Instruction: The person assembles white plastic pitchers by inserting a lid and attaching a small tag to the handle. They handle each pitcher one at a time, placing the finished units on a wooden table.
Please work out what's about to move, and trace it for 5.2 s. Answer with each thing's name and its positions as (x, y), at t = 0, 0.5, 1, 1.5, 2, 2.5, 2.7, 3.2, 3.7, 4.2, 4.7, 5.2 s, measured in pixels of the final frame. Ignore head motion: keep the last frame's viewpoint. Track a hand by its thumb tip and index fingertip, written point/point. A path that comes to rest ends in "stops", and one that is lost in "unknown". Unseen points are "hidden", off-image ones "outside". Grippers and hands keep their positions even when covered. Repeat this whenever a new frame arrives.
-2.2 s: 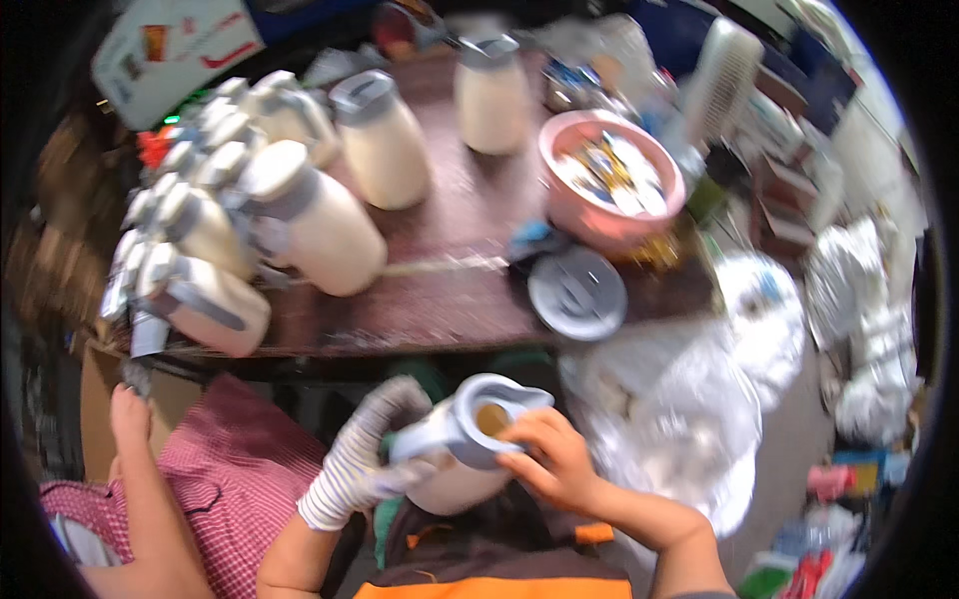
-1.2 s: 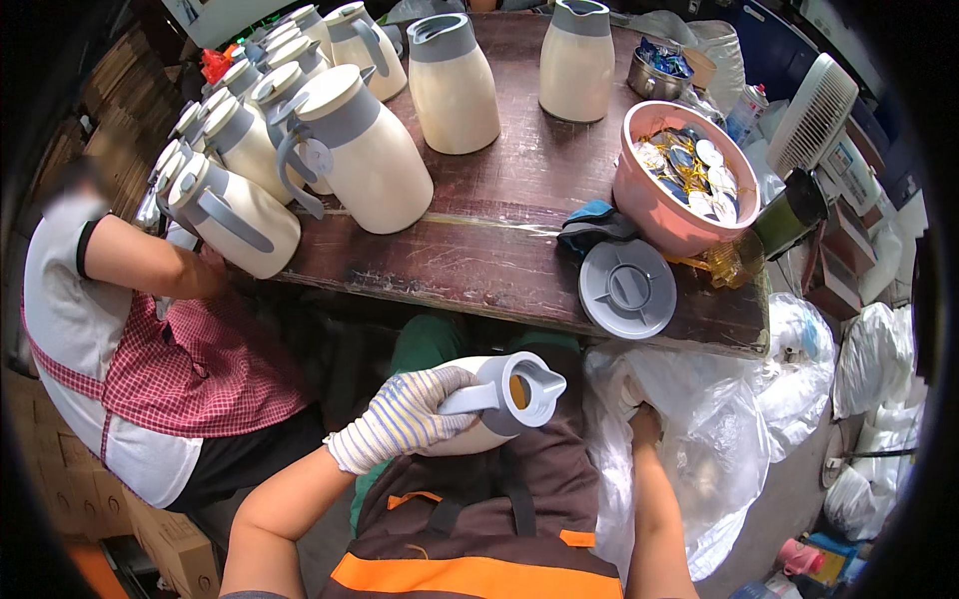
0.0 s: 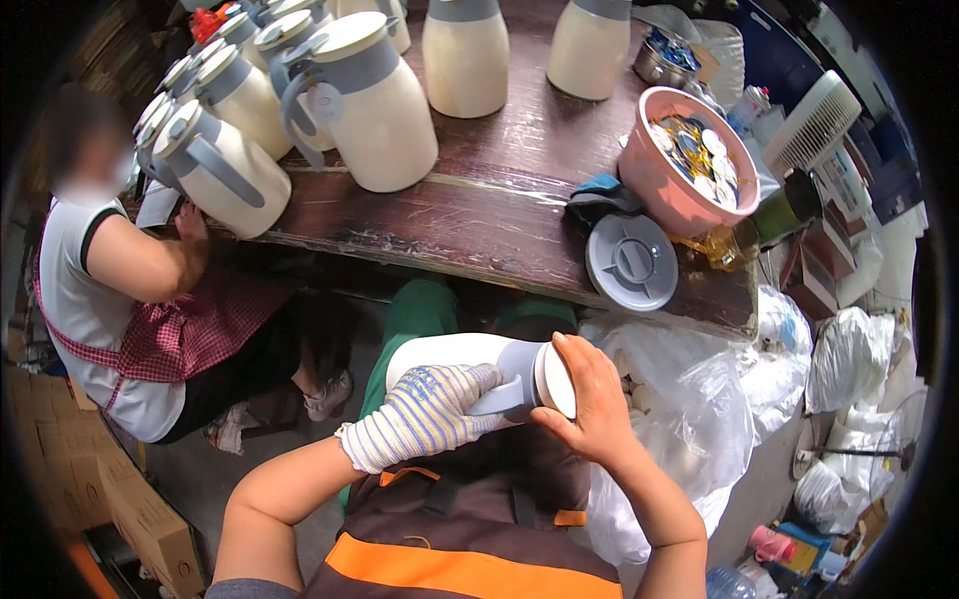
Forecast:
white pitcher with grey handle: (472, 379) (444, 405) (473, 375) (440, 400) (465, 338) (459, 323) (463, 332) (459, 340) (463, 341) (433, 370) (375, 361) (273, 163)
white pitcher lid with grey lever: (556, 380) (456, 464) (549, 355) (493, 416) (489, 251) (465, 238) (465, 243) (473, 252) (480, 254) (457, 279) (349, 270) (237, 115)
round blue and white tag with gold string: hidden hidden hidden hidden hidden (724, 139) (595, 260) (425, 323) (485, 344) (495, 357) (293, 290) (220, 187)
left hand: (508, 420)/(499, 383) (502, 351)/(512, 328) (497, 374)/(497, 342) (475, 345)/(479, 332) (490, 368)/(498, 360) (476, 318)/(495, 337) (430, 301)/(471, 320) (434, 319)/(438, 314) (444, 360)/(453, 328) (421, 329)/(413, 302) (338, 324)/(324, 288) (257, 184)/(229, 175)
right hand: (529, 419)/(560, 339) (483, 484)/(442, 454) (528, 374)/(548, 320) (500, 474)/(480, 387) (663, 199)/(664, 179) (735, 163)/(723, 165) (627, 277)/(617, 274) (536, 339)/(518, 343) (470, 374)/(473, 341) (489, 375)/(496, 372) (512, 398)/(520, 398) (435, 215)/(461, 165)

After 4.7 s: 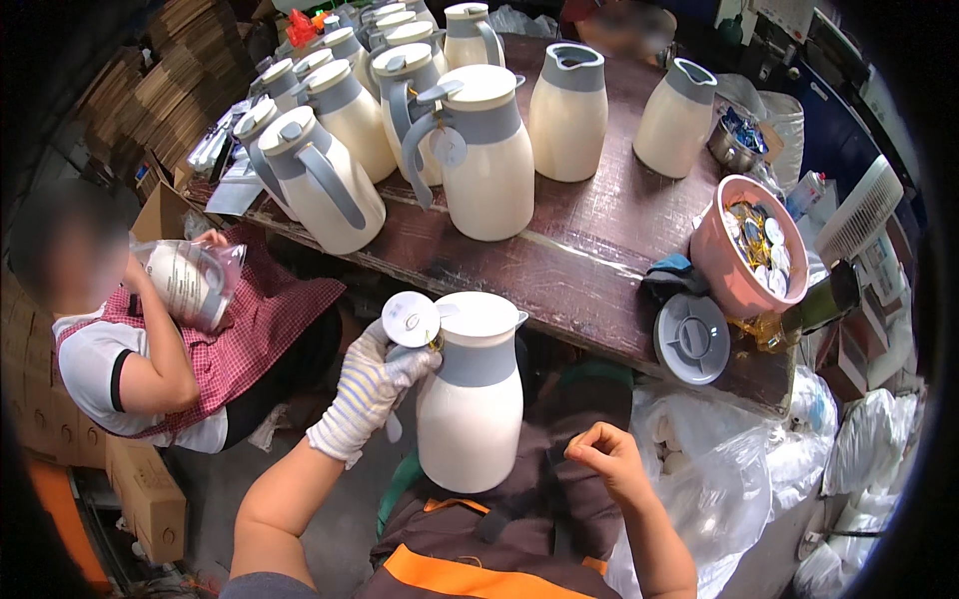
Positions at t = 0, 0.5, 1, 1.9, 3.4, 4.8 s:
white pitcher with grey handle: (469, 397) (398, 192) (398, 172) (413, 178) stops
white pitcher with grey handle: (568, 115) (568, 115) (568, 115) (519, 422) (506, 443) (546, 393)
white pitcher lid with grey lever: (477, 314) (378, 137) (372, 117) (382, 110) stops
white pitcher lid with grey lever: hidden hidden hidden hidden (570, 475) (588, 324)
round blue and white tag with gold string: (409, 319) (347, 201) (366, 200) (363, 181) stops
left hand: (438, 357)/(427, 321) (375, 207)/(346, 190) (351, 192)/(332, 175) (541, 375)/(546, 354) (557, 416)/(571, 389) (567, 413)/(569, 416)
right hand: (574, 448)/(581, 449) (535, 271)/(560, 228) (538, 134)/(544, 91) (662, 454)/(660, 451) (550, 497)/(551, 458) (756, 268)/(759, 265)

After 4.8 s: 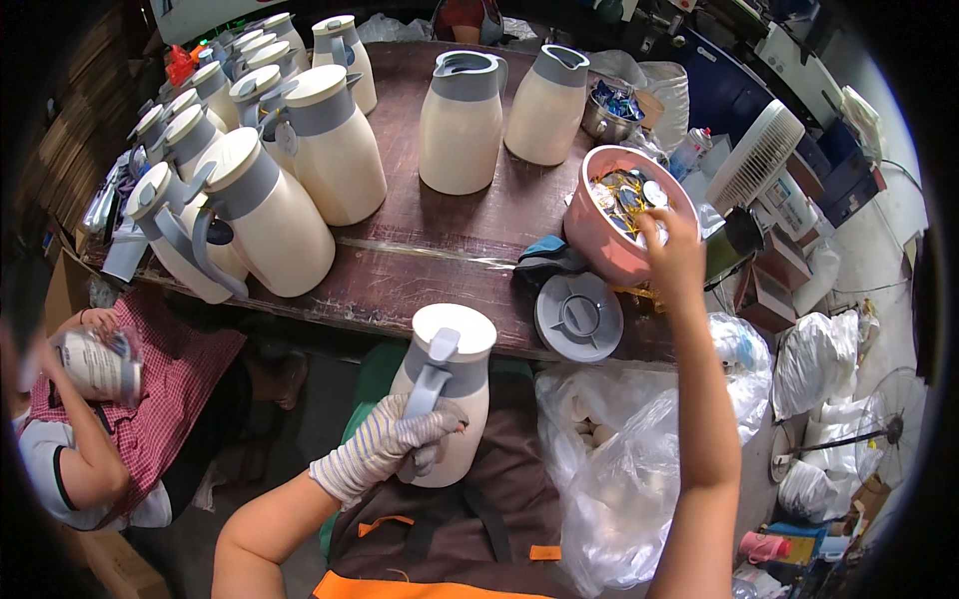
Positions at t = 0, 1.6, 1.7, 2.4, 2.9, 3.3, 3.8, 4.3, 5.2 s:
white pitcher with grey handle: (442, 401) (442, 400) (442, 400) (418, 415) (357, 319) (308, 259) (327, 196) (329, 185) (329, 185)
white pitcher with grey handle: (460, 126) (460, 126) (460, 126) (460, 126) (460, 126) (447, 127) (467, 170) (439, 451) (436, 441)
white pitcher lid with grey lever: (454, 329) (456, 328) (454, 327) (427, 332) (331, 248) (268, 185) (301, 130) (300, 120) (300, 120)
round blue and white tag with gold string: (653, 234) (439, 402) (440, 404) (459, 412) (329, 309) (289, 245) (310, 203) (297, 187) (297, 187)
left hand: (451, 422)/(458, 423) (423, 410)/(423, 396) (423, 413)/(423, 397) (398, 375)/(389, 348) (313, 317)/(286, 287) (246, 257)/(222, 233) (289, 184)/(271, 173) (426, 409)/(426, 374) (442, 434)/(448, 410)
right hand: (636, 235)/(641, 231) (448, 419)/(432, 381) (442, 426)/(428, 387) (451, 425)/(470, 430) (465, 327)/(469, 314) (444, 114)/(455, 65) (484, 136)/(511, 130) (590, 416)/(588, 403) (609, 469)/(603, 468)

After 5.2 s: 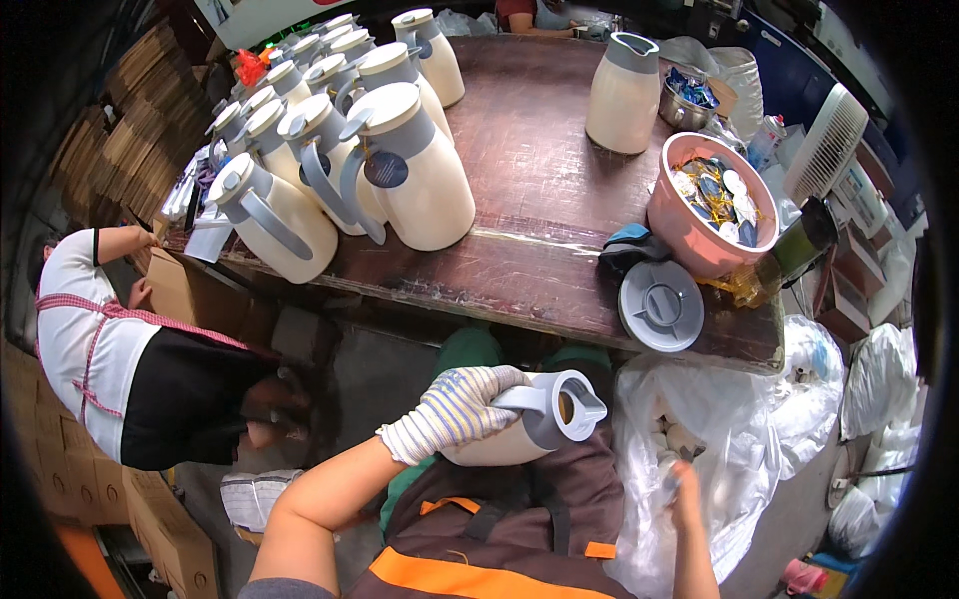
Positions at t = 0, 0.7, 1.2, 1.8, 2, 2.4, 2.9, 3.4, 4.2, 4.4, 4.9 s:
white pitcher with grey handle: (512, 422) (522, 427) (522, 424) (513, 424) (498, 433) (500, 445) (503, 420) (505, 420) (516, 363) (517, 367) (524, 373)
white pitcher lid with grey lever: (673, 482) (608, 443) (602, 418) (589, 418) (560, 435) (502, 472) (572, 414) (562, 391) (527, 300) (532, 301) (552, 308)
round blue and white tag with gold string: hidden hidden hidden hidden hidden hidden hidden hidden (739, 210) (747, 208) (522, 380)
left hand: (519, 414)/(528, 391) (519, 438)/(537, 403) (521, 434)/(539, 401) (530, 439)/(539, 407) (519, 413)/(529, 381) (580, 401)/(589, 394) (522, 391)/(520, 369) (523, 456)/(542, 430) (535, 385)/(545, 392) (528, 372)/(547, 391) (526, 385)/(529, 376)
right hand: (678, 469)/(673, 468) (602, 449)/(605, 406) (608, 406)/(605, 376) (563, 440)/(592, 373) (540, 453)/(551, 403) (511, 515)/(477, 494) (552, 435)/(562, 378) (544, 416)/(550, 352) (743, 213)/(757, 216) (761, 201)/(755, 206) (539, 403)/(535, 392)

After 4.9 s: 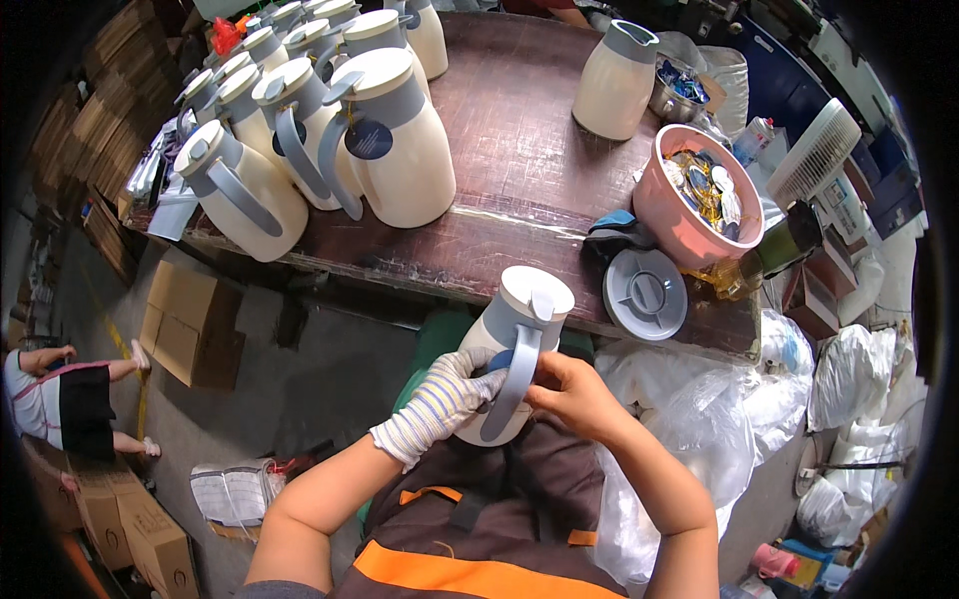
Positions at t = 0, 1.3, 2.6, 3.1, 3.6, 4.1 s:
white pitcher with grey handle: (506, 359) (509, 364) (476, 395) (390, 317) (330, 188) (320, 149)
white pitcher with grey handle: hidden hidden (523, 78) (523, 78) (523, 78) (549, 109)
white pitcher lid with grey lever: (536, 292) (546, 294) (508, 330) (364, 233) (299, 132) (281, 92)
round blue and white tag with gold string: (505, 367) (516, 362) (510, 413) (306, 318) (276, 198) hidden
left hand: (509, 372)/(510, 362) (492, 386)/(502, 361) (477, 372)/(466, 335) (334, 301)/(313, 259) (290, 181)/(271, 173) (317, 154)/(273, 123)
right hand: (523, 391)/(518, 379) (529, 389)/(514, 335) (507, 430)/(528, 428) (547, 405)/(551, 396) (547, 146)/(556, 101) (584, 113)/(603, 102)

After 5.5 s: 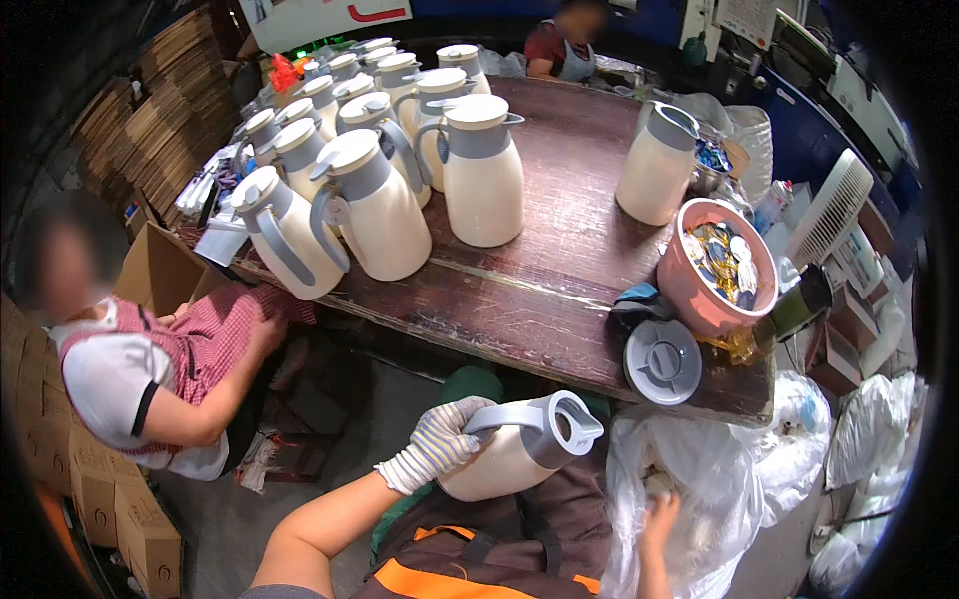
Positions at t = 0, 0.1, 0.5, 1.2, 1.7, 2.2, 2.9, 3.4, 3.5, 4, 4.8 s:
white pitcher with grey handle: (512, 449) (517, 452) (514, 458) (508, 452) (502, 456) (502, 456) (523, 407) (525, 416) (519, 418) (516, 424) (512, 417)
white pitcher lid with grey lever: (659, 487) (675, 474) (593, 444) (584, 435) (570, 454) (569, 441) (549, 353) (542, 350) (541, 351) (555, 354) (549, 349)
round blue and white tag with gold string: hidden hidden hidden hidden hidden hidden (750, 282) (736, 281) (651, 351) (492, 390) (535, 408)
left hand: (493, 432)/(497, 411) (497, 434)/(502, 410) (504, 463)/(513, 440) (548, 449)/(541, 427) (531, 431)/(539, 408) (522, 458)/(522, 441) (537, 420)/(542, 418) (524, 404)/(535, 412) (501, 388)/(525, 406) (493, 389)/(494, 387) (518, 425)/(524, 395)
right hand: (651, 505)/(661, 495) (674, 489)/(685, 472) (577, 463)/(598, 412) (569, 429)/(581, 401) (556, 464)/(559, 423) (551, 454)/(559, 408) (753, 303)/(755, 292) (747, 294)/(743, 291) (670, 360)/(666, 357) (614, 406)/(608, 405) (537, 427)/(533, 393)

